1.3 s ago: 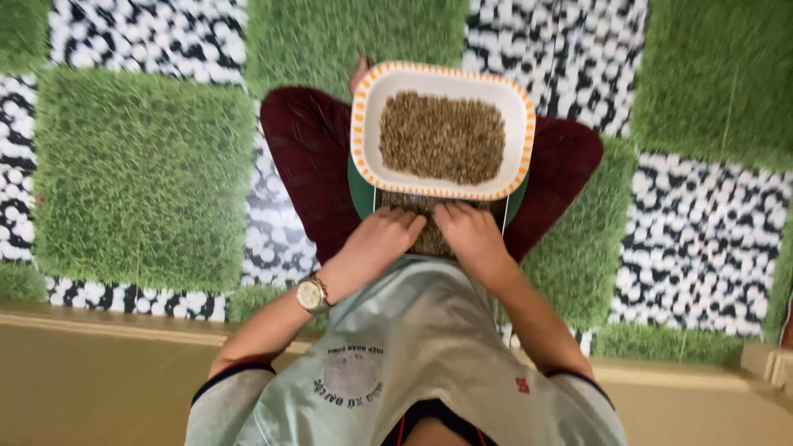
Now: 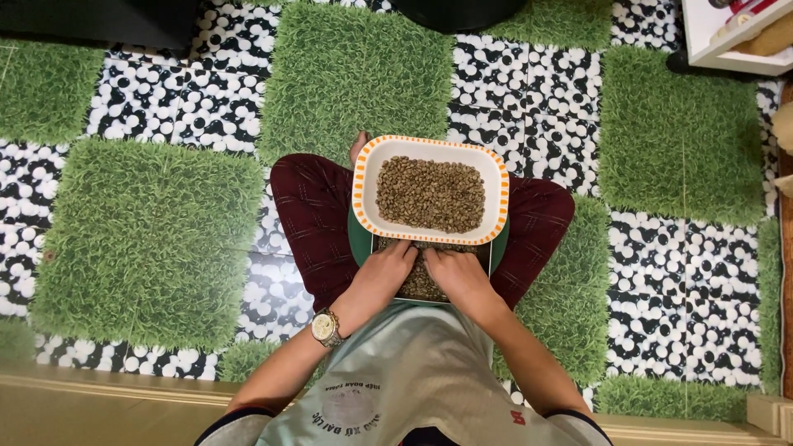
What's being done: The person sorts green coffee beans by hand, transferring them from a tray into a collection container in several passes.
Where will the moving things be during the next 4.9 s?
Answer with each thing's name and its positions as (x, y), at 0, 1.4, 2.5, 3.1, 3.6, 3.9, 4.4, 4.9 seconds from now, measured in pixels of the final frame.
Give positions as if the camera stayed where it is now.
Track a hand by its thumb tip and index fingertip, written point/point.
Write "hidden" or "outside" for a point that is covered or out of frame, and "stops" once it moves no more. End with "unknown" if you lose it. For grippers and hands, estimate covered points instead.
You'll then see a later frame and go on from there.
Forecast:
pinch of green coffee beans: (420, 250) (416, 208) (412, 221) hidden hidden hidden hidden hidden
left hand: (401, 262)/(412, 252) (401, 212)/(405, 207) (399, 265)/(393, 267) (393, 223)/(393, 213) (389, 219)/(391, 212) (391, 218)/(391, 219) (386, 206)/(392, 211) (390, 217)/(393, 215)
right hand: (432, 261)/(432, 255) (433, 211)/(426, 203) (411, 225)/(412, 223) (453, 267)/(454, 260) (453, 236)/(455, 231) (445, 226)/(448, 222) (442, 224)/(446, 223) (449, 219)/(448, 220)

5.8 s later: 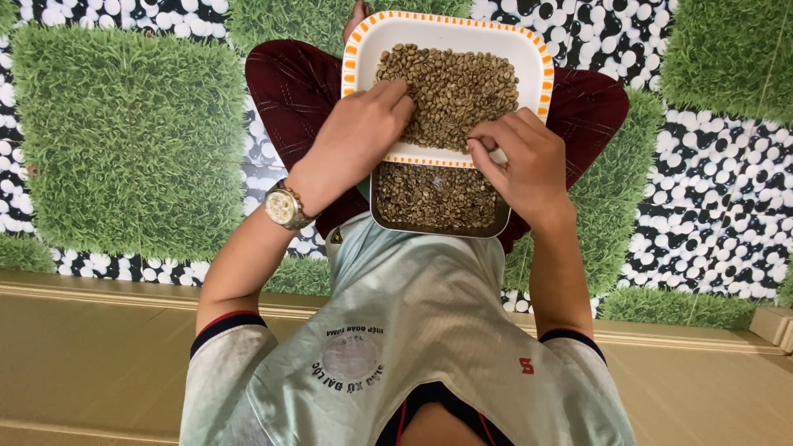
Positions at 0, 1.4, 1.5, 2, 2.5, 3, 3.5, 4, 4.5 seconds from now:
left hand: (397, 111)/(396, 113) (421, 183)/(420, 187) (425, 181)/(427, 183) (418, 183)/(434, 172) (417, 181)/(431, 170) (413, 117)/(419, 107) (410, 124)/(412, 117) (416, 216)/(409, 210) (429, 217)/(415, 207)
right hand: (477, 136)/(475, 138) (458, 192)/(464, 176) (455, 193)/(460, 177) (451, 188)/(455, 184) (451, 184)/(452, 179) (462, 120)/(462, 110) (471, 124)/(466, 116) (577, 80)/(619, 39) (482, 119)/(480, 104)

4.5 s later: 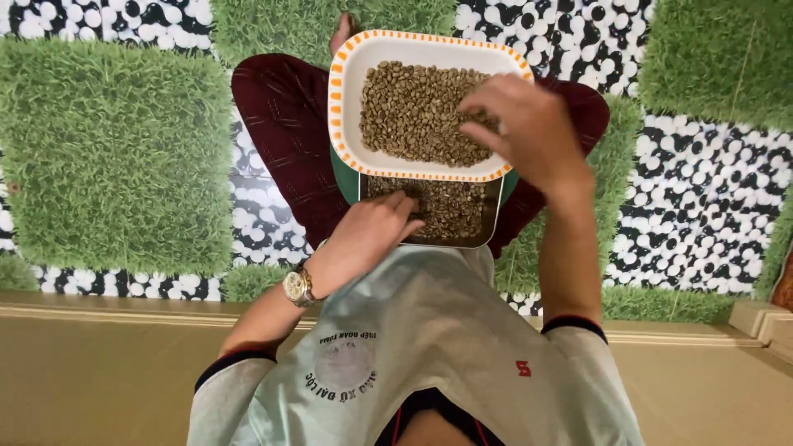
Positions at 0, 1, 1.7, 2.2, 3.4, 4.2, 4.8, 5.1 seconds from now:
left hand: (419, 224)/(404, 214) (409, 197)/(408, 177) (400, 191)/(410, 183) (409, 192)/(413, 189) (405, 107)/(407, 83) (400, 188)/(396, 183) (394, 194)/(405, 186) (397, 193)/(408, 185)
right hand: (465, 125)/(463, 112) (438, 121)/(443, 104) (427, 210)/(432, 194) (427, 201)/(432, 190) (457, 102)/(454, 98) (442, 196)/(442, 183) (429, 190)/(434, 186) (428, 189)/(435, 188)

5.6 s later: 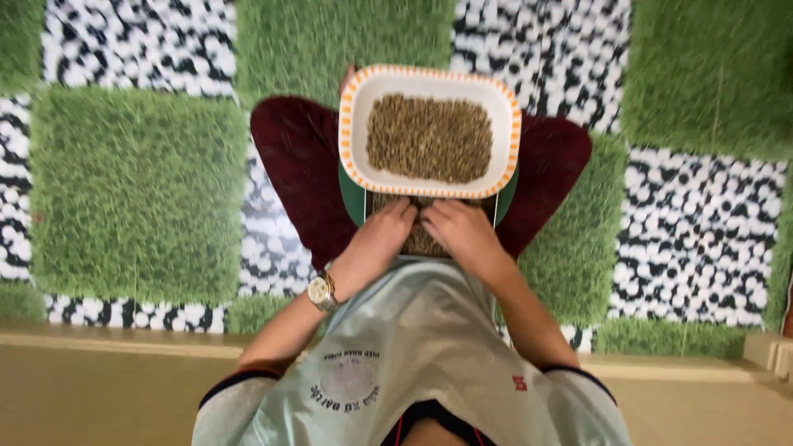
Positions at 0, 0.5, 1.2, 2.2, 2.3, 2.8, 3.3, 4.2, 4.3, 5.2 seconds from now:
left hand: (403, 224)/(414, 212) (411, 223)/(413, 210) (422, 192)/(413, 194) (405, 212)/(412, 206) (404, 213)/(414, 206) (407, 214)/(414, 208) (405, 215)/(413, 209) (418, 179)/(423, 176) (416, 172)/(422, 169) (402, 197)/(404, 195)
right hand: (427, 222)/(431, 218) (425, 222)/(427, 214) (456, 197)/(460, 194) (427, 221)/(429, 206) (427, 220)/(429, 207) (426, 218)/(428, 206) (427, 218)/(428, 212) (448, 172)/(448, 166) (451, 167)/(449, 163) (436, 210)/(443, 201)

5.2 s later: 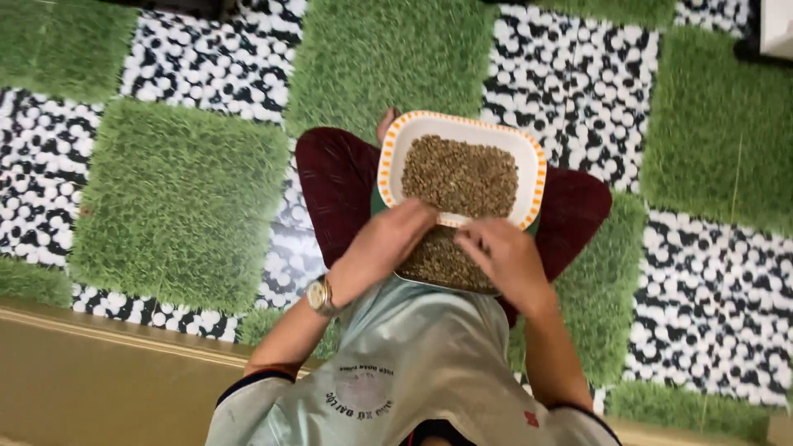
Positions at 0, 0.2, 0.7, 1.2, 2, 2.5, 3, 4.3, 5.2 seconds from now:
left hand: (429, 226)/(431, 225) (428, 243)/(428, 247) (420, 234)/(425, 238) (427, 246)/(445, 237) (429, 260)/(438, 245) (439, 270)/(429, 256) (429, 260)/(432, 254) (421, 204)/(424, 202) (415, 173)/(417, 167)
right hand: (460, 241)/(467, 234) (454, 258)/(455, 242) (451, 261)/(452, 244) (458, 259)/(463, 257) (461, 266)/(463, 260) (454, 265)/(458, 263) (449, 264)/(454, 260) (490, 206)/(487, 200) (481, 218)/(486, 205)

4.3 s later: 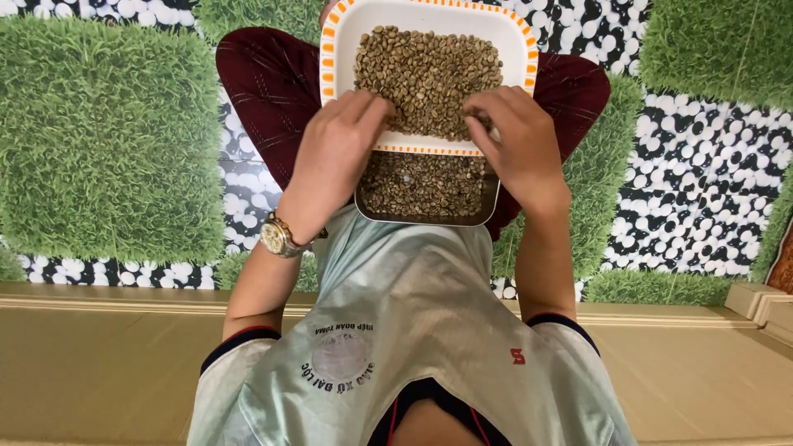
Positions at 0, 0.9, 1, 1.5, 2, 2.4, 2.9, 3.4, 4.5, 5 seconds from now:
left hand: (385, 118)/(387, 116) (374, 76)/(375, 67) (377, 94)/(379, 84) (388, 195)/(390, 193) (415, 187)/(415, 174) (421, 182)/(419, 171) (419, 184)/(418, 173) (418, 188)/(421, 181) (388, 103)/(402, 90) (386, 73)/(391, 59)
right hand: (471, 113)/(468, 106) (460, 129)/(466, 112) (461, 146)/(465, 130) (456, 205)/(457, 187) (443, 197)/(444, 173) (433, 186)/(437, 172) (432, 186)/(434, 176) (441, 191)/(442, 188) (450, 164)/(453, 153) (421, 97)/(426, 77)

